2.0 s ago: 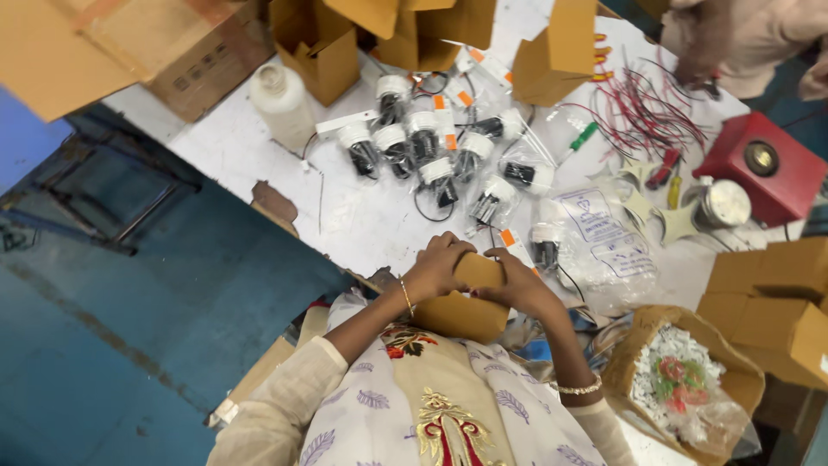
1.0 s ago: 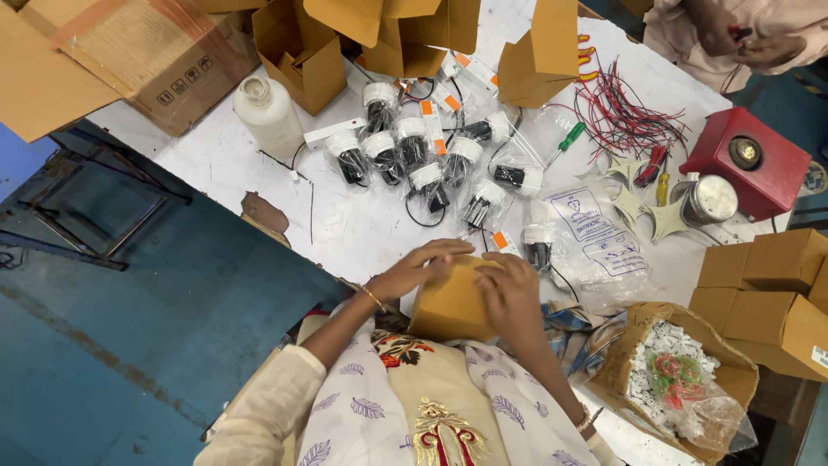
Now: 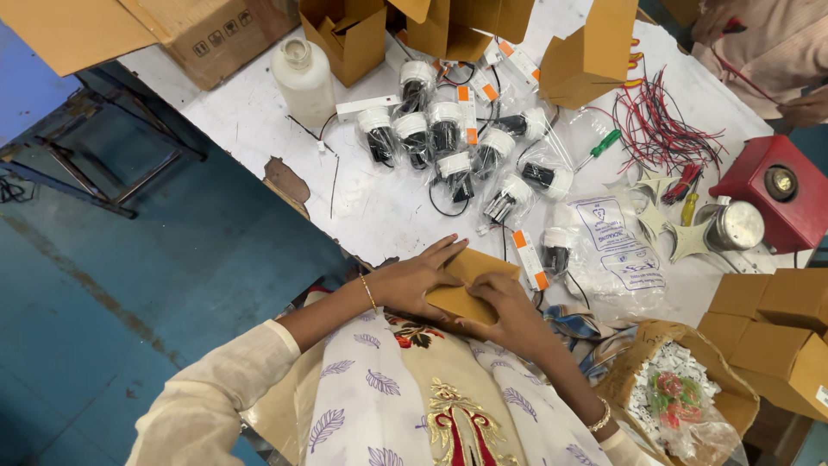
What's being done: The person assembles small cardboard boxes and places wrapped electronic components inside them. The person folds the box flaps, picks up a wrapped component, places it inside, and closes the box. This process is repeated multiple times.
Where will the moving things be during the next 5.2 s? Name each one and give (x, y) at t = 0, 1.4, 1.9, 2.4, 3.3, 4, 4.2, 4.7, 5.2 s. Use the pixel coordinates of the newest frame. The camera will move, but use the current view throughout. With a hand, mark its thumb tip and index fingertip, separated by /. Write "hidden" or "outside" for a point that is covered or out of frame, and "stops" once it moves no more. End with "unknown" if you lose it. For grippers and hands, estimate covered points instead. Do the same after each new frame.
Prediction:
small brown cardboard box: (471, 287) (437, 226) (440, 229) (441, 230) (447, 226) (446, 227) (446, 226) (411, 217) (420, 215)
plastic-wrapped black and white light with wired driver: (556, 252) (556, 252) (556, 252) (556, 252) (556, 252) (556, 252) (556, 252) (564, 241) (611, 236)
left hand: (443, 322)/(459, 282) (392, 239)/(389, 228) (380, 245)/(386, 242) (383, 243)/(388, 239) (412, 223)/(407, 220) (415, 217)/(409, 217) (414, 220)/(409, 218) (388, 208)/(388, 203) (426, 225)/(425, 199)
right hand: (462, 325)/(470, 292) (471, 237)/(475, 232) (443, 239)/(437, 234) (420, 252)/(409, 241) (414, 262)/(421, 251) (407, 268)/(421, 267) (401, 268)/(409, 249) (550, 239)/(582, 237) (611, 241)/(593, 233)

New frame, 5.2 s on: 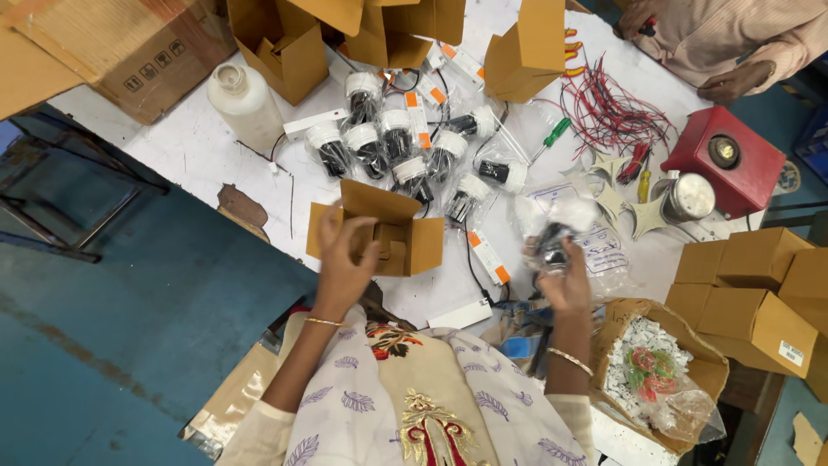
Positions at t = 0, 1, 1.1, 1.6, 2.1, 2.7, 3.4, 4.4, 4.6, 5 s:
plastic-wrapped black and white light with wired driver: (559, 236) (723, 219) (799, 233) (591, 232) (437, 231) (335, 230) hidden (297, 247) stops
left hand: (379, 246)/(375, 221) (490, 327)/(489, 315) (492, 333)/(483, 318) (561, 292)/(551, 238) (310, 336)/(304, 319) (315, 353)/(315, 331) (368, 236)/(360, 220) (352, 235)/(355, 218) (355, 232)/(344, 209) (351, 233)/(338, 200)
right hand: (564, 238)/(547, 232) (656, 206)/(694, 181) (714, 209)/(735, 187) outside (451, 257)/(450, 216) (377, 244)/(374, 211) (399, 246)/(397, 225) (407, 253)/(409, 238) (403, 252)/(406, 234) (398, 250)/(404, 236)

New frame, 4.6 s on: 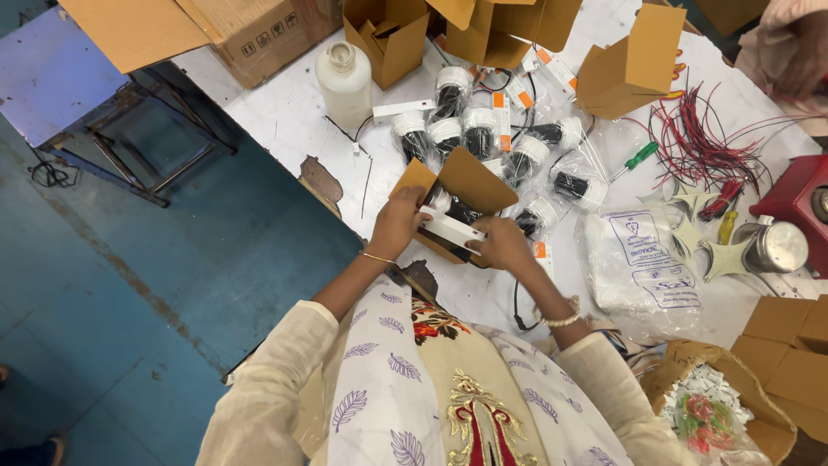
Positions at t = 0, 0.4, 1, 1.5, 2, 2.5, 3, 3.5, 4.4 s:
small brown cardboard box: (457, 211) (457, 211) (457, 211) (457, 211) (457, 211) (457, 211) (457, 211) (457, 211) (472, 220)
left hand: (428, 217)/(423, 193) (424, 217)/(418, 183) (425, 215)/(429, 200) (425, 234)/(430, 202) (446, 230)/(441, 201) (442, 232)/(444, 222) (446, 235)/(444, 228) (445, 244)/(442, 237) (461, 268)/(455, 261)
right hand: (470, 245)/(474, 229) (467, 243)/(474, 229) (448, 258)/(459, 235) (446, 245)/(462, 217) (463, 232)/(480, 221) (475, 236)/(490, 232) (461, 238)/(482, 227) (458, 236)/(486, 224) (460, 226)/(465, 217)

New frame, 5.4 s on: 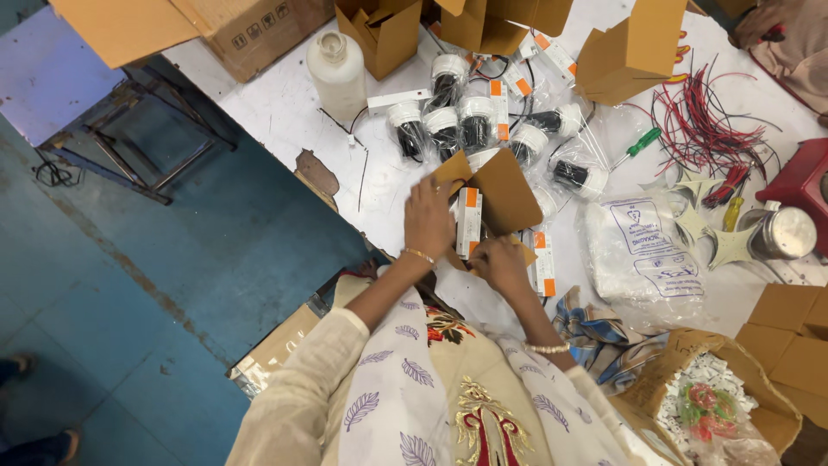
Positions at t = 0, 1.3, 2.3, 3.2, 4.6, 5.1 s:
small brown cardboard box: (483, 211) (475, 221) (480, 209) (470, 223) (476, 223) (467, 218)
left hand: (451, 213)/(450, 193) (452, 222)/(411, 177) (467, 254)/(471, 215) (443, 239)/(439, 222) (432, 251)/(444, 234) (442, 243)/(430, 222)
right hand: (473, 261)/(474, 263) (495, 247)/(518, 231) (491, 211)/(509, 192) (465, 252)/(462, 218) (483, 234)/(509, 202) (471, 246)/(484, 202)

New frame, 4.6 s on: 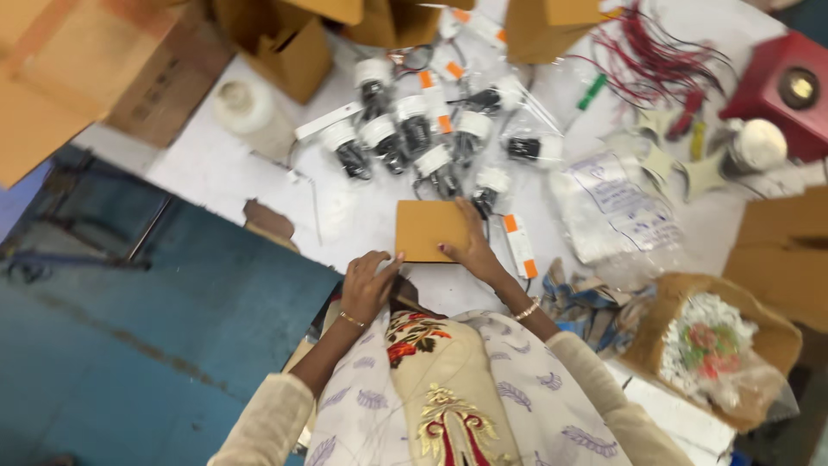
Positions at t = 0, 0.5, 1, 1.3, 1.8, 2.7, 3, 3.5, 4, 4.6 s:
small brown cardboard box: (431, 232) (423, 227) (429, 243) (509, 209) (526, 235) (172, 175) (198, 161) (201, 143) stops
small brown cardboard box: (552, 26) (552, 26) (552, 26) (552, 26) (552, 26) (552, 26) (515, 5) outside (379, 212) (378, 214)
left hand: (393, 273)/(399, 255) (406, 257)/(390, 238) (384, 240)/(388, 220) (454, 92)/(452, 79) (529, 83)/(521, 21) (198, 182)/(132, 189) (230, 173)/(171, 166) (177, 107)/(136, 94) (330, 214)/(329, 188) (320, 248)/(322, 236)
right hand: (441, 242)/(460, 201) (432, 257)/(433, 209) (430, 266)/(450, 218) (497, 229)/(548, 194) (515, 249)/(560, 218) (469, 109)/(494, 83) (506, 46)/(550, 16) (533, 27)/(568, 20) (402, 263)/(417, 222) (453, 231)/(456, 238)

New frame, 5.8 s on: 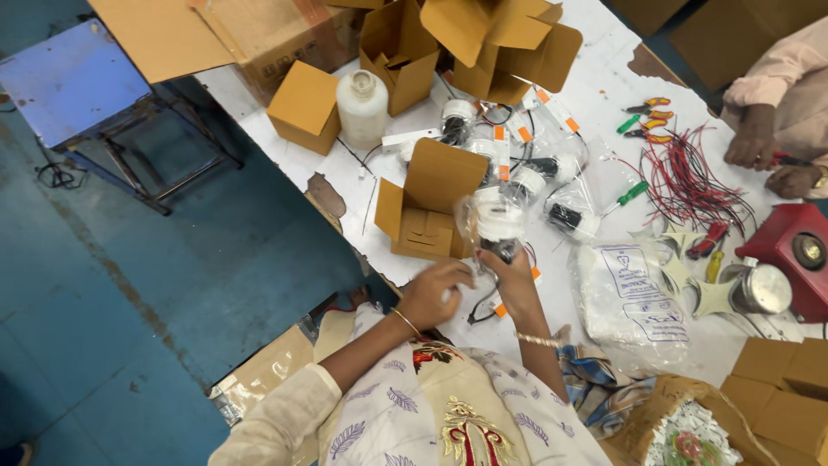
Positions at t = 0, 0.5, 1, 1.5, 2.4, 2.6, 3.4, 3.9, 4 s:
small brown cardboard box: (431, 205) (434, 205) (435, 212) (435, 214) (379, 183) (380, 200) (613, 322) outside outside
plastic-wrapped black and white light with wired driver: (497, 227) (419, 227) (430, 241) (429, 243) (532, 213) (531, 251) (542, 264) (552, 274) (552, 274)
left hand: (454, 291)/(468, 283) (412, 258)/(416, 249) (437, 254)/(427, 230) (436, 274)/(426, 234) (365, 207)/(369, 221) (364, 210)/(367, 210) (569, 295)/(590, 266) (588, 346)/(601, 338) (575, 332)/(586, 325)
right hand: (480, 253)/(485, 234) (416, 243)/(427, 216) (507, 270)/(554, 269) (512, 281)/(541, 264) (506, 228)/(516, 214) (508, 255)/(529, 245) (587, 391)/(613, 375) outside outside

